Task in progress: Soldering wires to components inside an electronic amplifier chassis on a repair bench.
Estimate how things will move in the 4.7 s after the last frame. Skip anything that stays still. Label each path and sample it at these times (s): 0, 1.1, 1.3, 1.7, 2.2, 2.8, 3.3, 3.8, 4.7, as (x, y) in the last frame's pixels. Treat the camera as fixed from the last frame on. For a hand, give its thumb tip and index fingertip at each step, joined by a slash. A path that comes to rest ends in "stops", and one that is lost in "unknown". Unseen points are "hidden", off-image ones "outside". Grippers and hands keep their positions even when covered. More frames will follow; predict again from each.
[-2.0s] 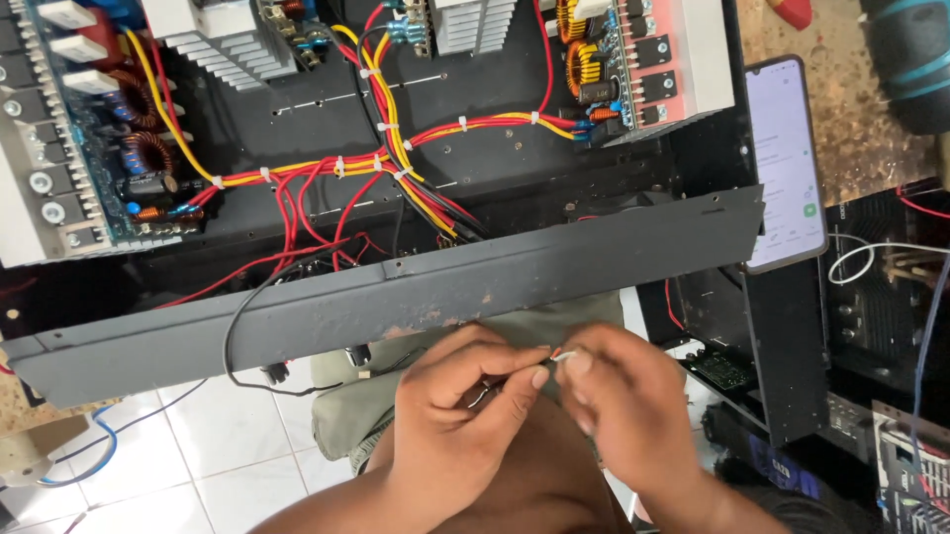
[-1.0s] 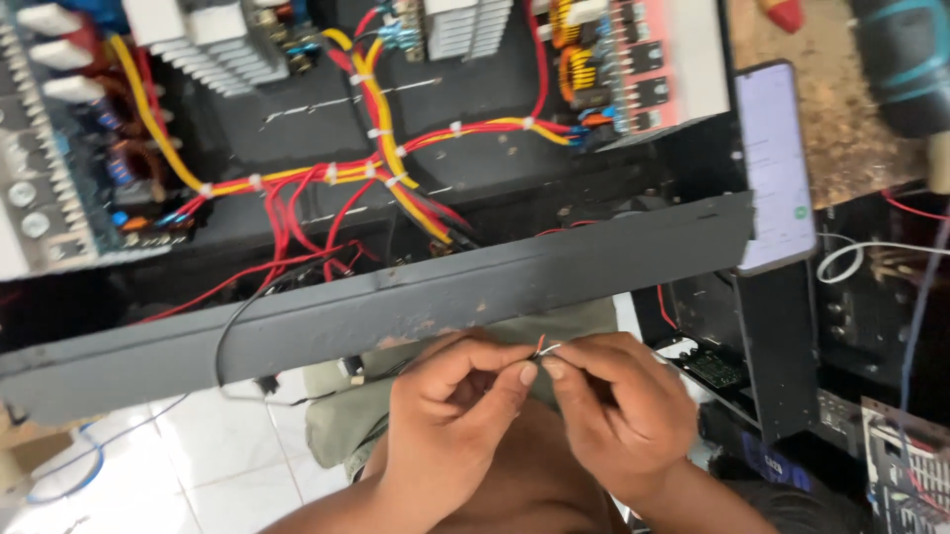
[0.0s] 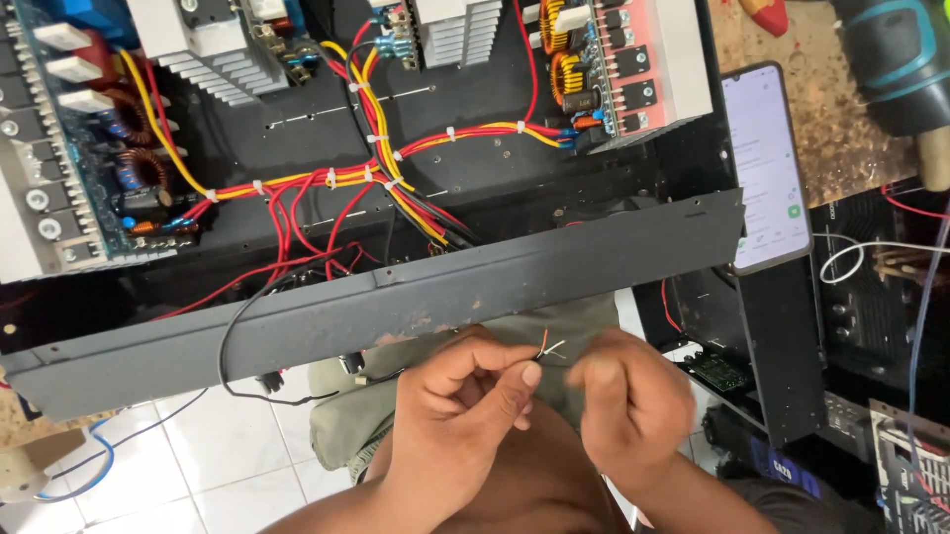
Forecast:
black cable with stripped ends: (537, 357) (535, 360) (537, 362) (539, 378) (547, 385) (542, 377) (501, 415) (416, 506) (618, 179)
left hand: (535, 370)/(539, 366) (528, 374)/(535, 370) (532, 373)/(536, 374) (530, 382)/(536, 387) (543, 392)/(543, 392) (532, 382)/(539, 413) (488, 434)/(511, 419) outside (602, 337)/(606, 339)
right hand: (590, 352)/(586, 383) (600, 371)/(592, 382) (560, 365)/(566, 361) (616, 334)/(589, 363) (598, 333)/(580, 337) (570, 356)/(545, 356) (551, 413)/(485, 372) (744, 459)/(716, 395) outside

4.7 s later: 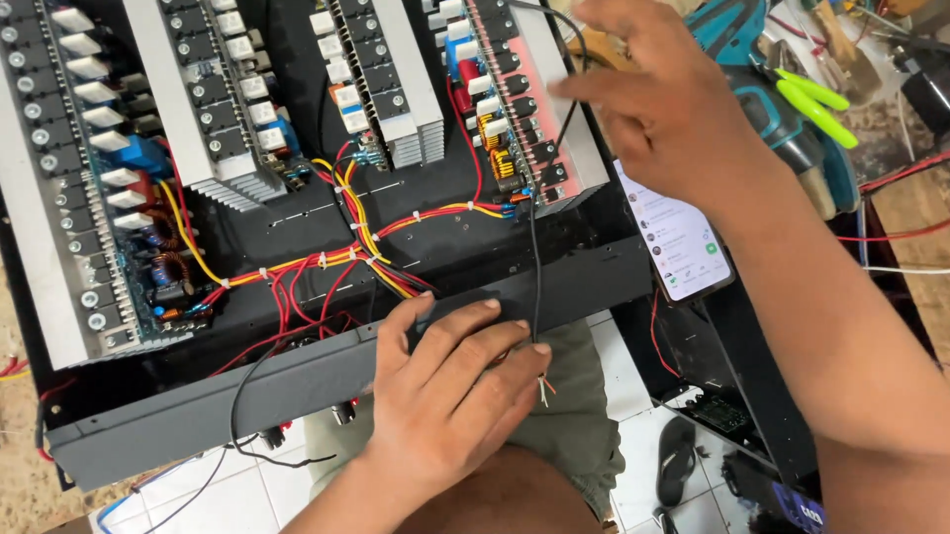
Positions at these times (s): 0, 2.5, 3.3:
orange-handled soldering iron: hidden outside (380, 491)
left hand: (533, 356)/(534, 356) outside outside
right hand: (613, 86)/(565, 91) outside outside

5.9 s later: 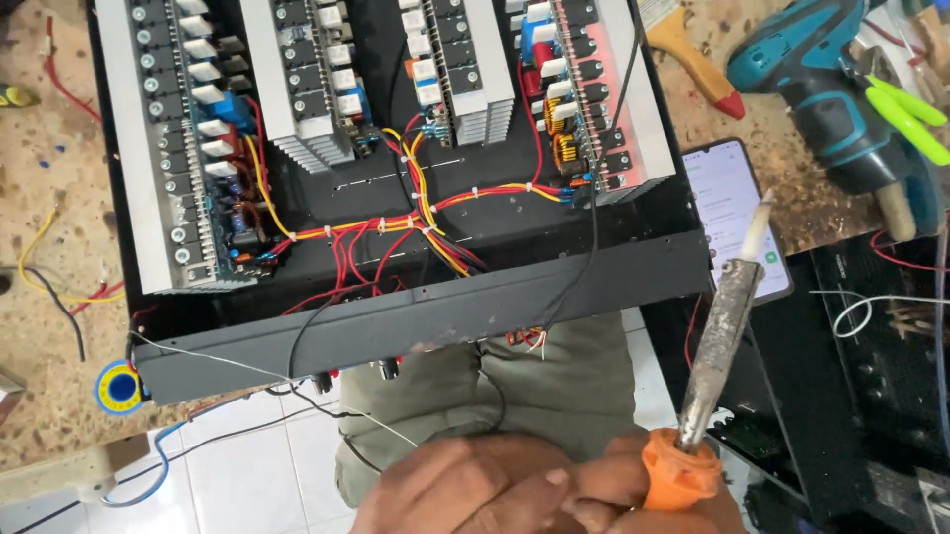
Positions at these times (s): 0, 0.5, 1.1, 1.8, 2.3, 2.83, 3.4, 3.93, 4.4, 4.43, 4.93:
orange-handled soldering iron: (689, 445) (821, 450) (751, 484) (738, 483) (738, 481) (731, 475) (722, 469) (715, 465) (713, 462) (713, 462) (705, 459)
strand of solder wire: (401, 438) (477, 424) (460, 381) (464, 377) stops
left hand: (552, 485)/(558, 467) (468, 428)/(466, 415) (448, 385)/(442, 383) (452, 379)/(449, 379) stops
right hand: (678, 450)/(679, 470) (737, 523)/(693, 519) (791, 514)/(800, 495) (730, 489)/(744, 482) (782, 473)/(727, 471) (762, 509)/(774, 452) (750, 505)/(768, 458) (733, 516)/(774, 457) (687, 501)/(745, 443) (685, 500)/(746, 446) (738, 511)/(764, 465)

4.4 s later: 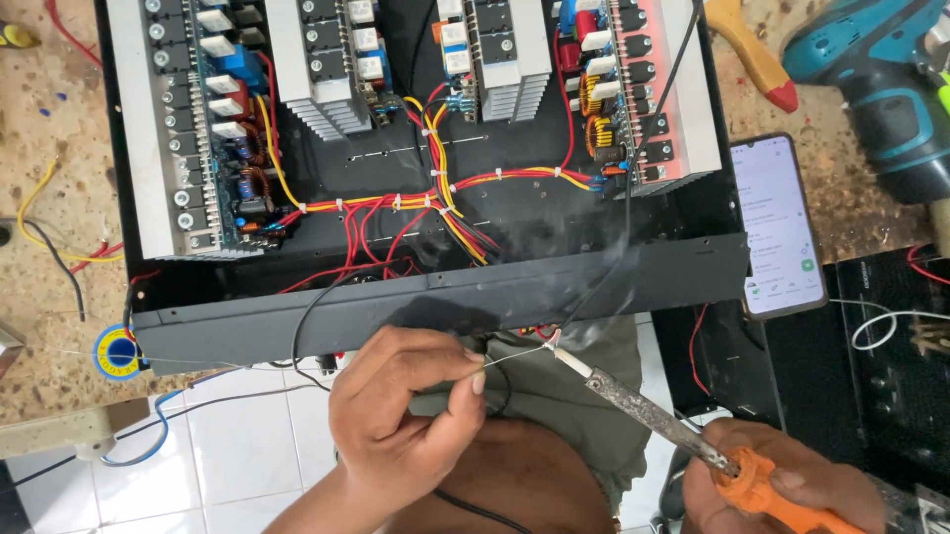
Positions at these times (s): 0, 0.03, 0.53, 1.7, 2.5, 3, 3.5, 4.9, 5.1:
orange-handled soldering iron: (727, 467) (727, 468) (723, 466) (750, 477) (716, 463) (712, 460) (713, 460) (720, 455) (720, 455)
strand of solder wire: (488, 363) (488, 364) (485, 362) (484, 358) (493, 358) (499, 356) (502, 359) (523, 359) (525, 359)
left hand: (476, 367)/(473, 365) (475, 367)/(472, 365) (473, 366)/(470, 365) (472, 361)/(468, 361) (480, 361)/(480, 363) (483, 362)/(484, 365) (483, 359)/(486, 369) (506, 358)/(510, 368) (508, 357)/(513, 367)
right hand: (696, 503)/(764, 451) (694, 503)/(765, 454) (754, 523)/(786, 477) (799, 472)/(769, 475) (702, 463)/(713, 429) (732, 455)/(724, 431) (765, 454)/(700, 435) (721, 475)/(756, 442) (676, 448)/(766, 440)

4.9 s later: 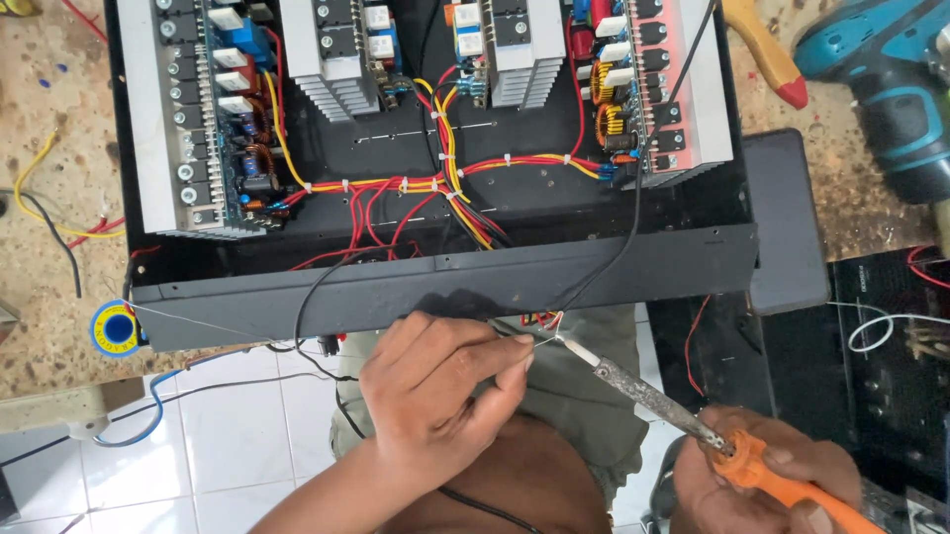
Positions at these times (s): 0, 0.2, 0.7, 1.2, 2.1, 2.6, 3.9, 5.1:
orange-handled soldering iron: (724, 448) (725, 448) (724, 447) (739, 453) (725, 435) (722, 435) (939, 286) (897, 337)
strand of solder wire: (536, 344) (538, 344) (533, 346) (522, 385) (526, 346) (536, 343) (523, 346) (227, 322)
left hand: (519, 343)/(523, 352) (521, 341)/(525, 351) (519, 346)/(520, 355) (501, 390)/(511, 386) (510, 354)/(512, 351) (519, 350)/(523, 348) (512, 358)/(520, 350) (496, 341)/(496, 325)
right hand: (725, 468)/(761, 436) (680, 440)/(771, 434) (708, 454)/(766, 440) (821, 503)/(784, 455) (803, 468)/(762, 442) (791, 467)/(758, 444) (855, 330)/(890, 300) (839, 365)/(894, 332)

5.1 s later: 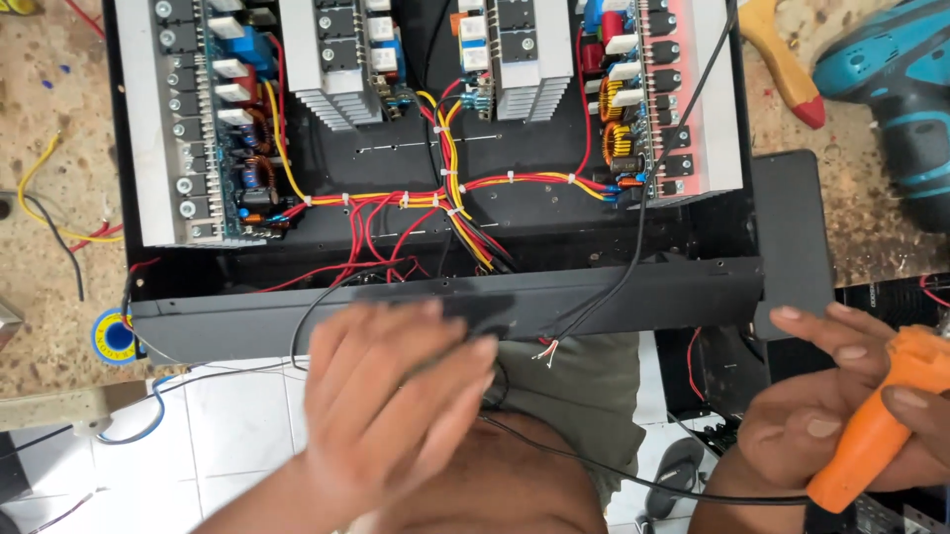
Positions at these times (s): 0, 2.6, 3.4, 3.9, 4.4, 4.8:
black cable with stripped ends: (643, 223) hidden (295, 11) (274, 73) (294, 184) (293, 183)
orange-handled soldering iron: (898, 393) hidden hidden (775, 189) (799, 297) (805, 348)

